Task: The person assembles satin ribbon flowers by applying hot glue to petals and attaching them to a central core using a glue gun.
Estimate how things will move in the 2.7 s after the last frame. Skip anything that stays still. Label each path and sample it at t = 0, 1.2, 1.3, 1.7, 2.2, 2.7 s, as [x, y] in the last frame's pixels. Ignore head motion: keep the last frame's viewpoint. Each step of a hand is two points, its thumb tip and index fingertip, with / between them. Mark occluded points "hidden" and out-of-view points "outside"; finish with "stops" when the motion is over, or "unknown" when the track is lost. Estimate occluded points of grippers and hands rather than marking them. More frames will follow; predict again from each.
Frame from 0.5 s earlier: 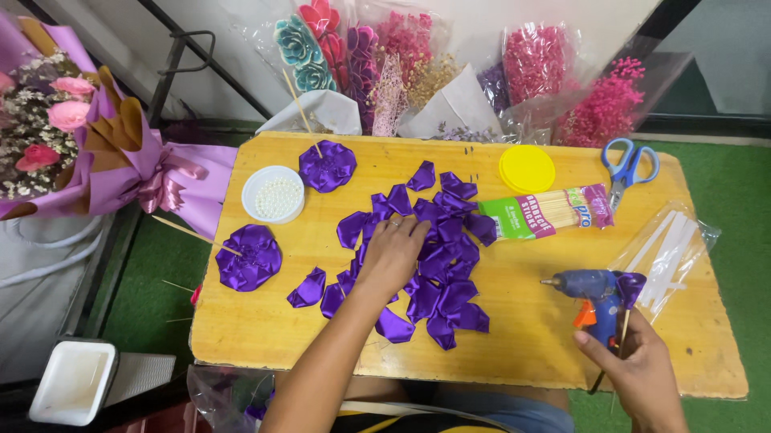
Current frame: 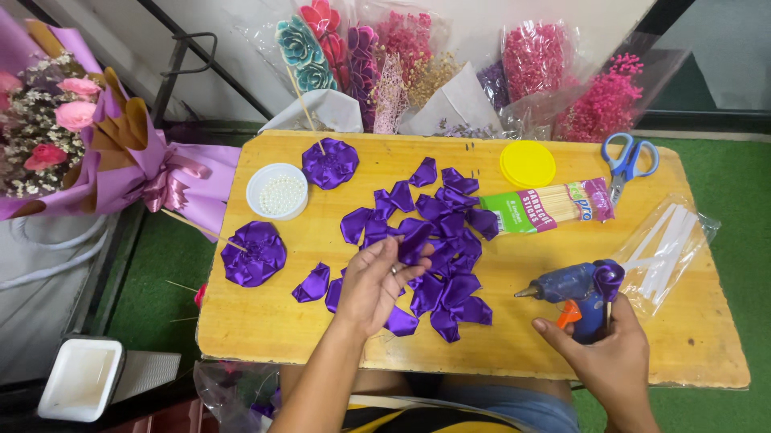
blue hot glue gun: [575, 289] [507, 302] [507, 299] [520, 285] [532, 273] [540, 266]
purple satin petal: [413, 241] [422, 294] [422, 295] [426, 311] [421, 315] [410, 312]
purple satin flower core on a wooden stick: [608, 281] [533, 309] [535, 306] [551, 292] [552, 273] [554, 256]
left hand: [400, 251]/[412, 251] [418, 310]/[413, 341] [419, 311]/[409, 342] [422, 321]/[411, 350] [414, 329]/[426, 316] [409, 327]/[409, 299]
right hand: [542, 326]/[574, 308] [521, 325]/[546, 316] [521, 323]/[549, 315] [524, 314]/[562, 318] [535, 315]/[572, 292] [553, 294]/[568, 281]

